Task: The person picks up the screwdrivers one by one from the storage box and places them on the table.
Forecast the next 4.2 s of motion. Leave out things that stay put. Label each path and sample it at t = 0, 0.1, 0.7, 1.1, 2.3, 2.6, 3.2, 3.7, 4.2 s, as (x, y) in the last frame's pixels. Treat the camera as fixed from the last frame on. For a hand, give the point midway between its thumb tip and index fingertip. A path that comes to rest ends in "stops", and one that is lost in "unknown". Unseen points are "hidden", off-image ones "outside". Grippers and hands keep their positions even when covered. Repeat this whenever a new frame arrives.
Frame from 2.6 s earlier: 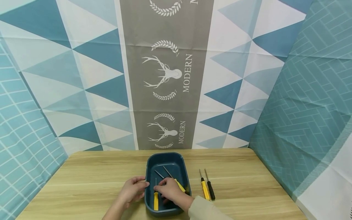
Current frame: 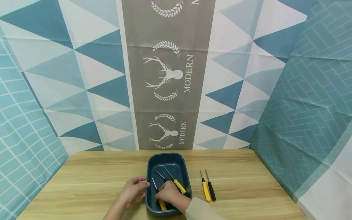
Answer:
yellow screwdriver with black collar: (159, 197) (160, 197) (162, 196) (164, 195) (168, 192) (169, 191) (171, 190) (173, 188) (177, 186)
right hand: (154, 199) (154, 198) (155, 196) (157, 194) (162, 191) (163, 191) (165, 189) (167, 187) (170, 184)

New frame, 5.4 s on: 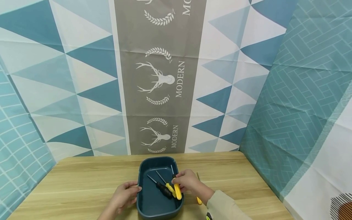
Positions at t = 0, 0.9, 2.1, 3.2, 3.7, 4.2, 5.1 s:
yellow screwdriver with black collar: (176, 185) (185, 183) (193, 183) (204, 185) (208, 186) stops
right hand: (171, 183) (179, 180) (188, 181) (200, 183) (204, 184) stops

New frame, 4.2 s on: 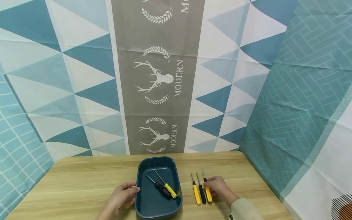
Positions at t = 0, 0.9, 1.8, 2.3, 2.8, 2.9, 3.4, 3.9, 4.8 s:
left hand: (133, 188) (133, 188) (133, 188) (133, 188) (133, 188) (133, 188) (133, 188) (133, 188) (125, 189)
right hand: (203, 186) (202, 187) (202, 187) (202, 187) (203, 186) (203, 186) (200, 179) (193, 178) (178, 179)

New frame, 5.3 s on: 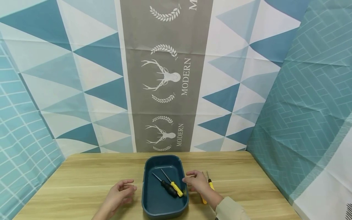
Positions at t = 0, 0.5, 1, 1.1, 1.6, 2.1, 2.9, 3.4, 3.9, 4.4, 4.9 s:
left hand: (129, 186) (127, 186) (127, 184) (128, 183) (135, 180) (139, 177) (143, 176) (148, 176) (152, 176) (155, 176) (160, 177)

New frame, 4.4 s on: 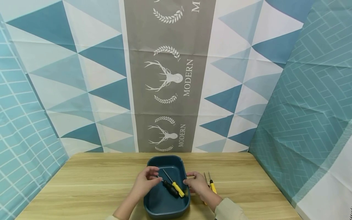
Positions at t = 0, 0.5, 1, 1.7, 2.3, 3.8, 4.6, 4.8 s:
left hand: (157, 176) (161, 177) (164, 179) (162, 181) (162, 183) (164, 186) stops

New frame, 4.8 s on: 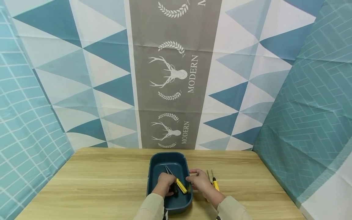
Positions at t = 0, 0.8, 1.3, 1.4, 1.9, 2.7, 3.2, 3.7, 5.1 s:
black-handled screwdriver: (172, 182) (175, 174) (171, 175) (170, 174) (167, 175) (160, 174) (155, 174) (151, 176) (136, 181)
left hand: (170, 183) (170, 174) (170, 175) (170, 175) (168, 175) (161, 175) (156, 174) (152, 176) (136, 181)

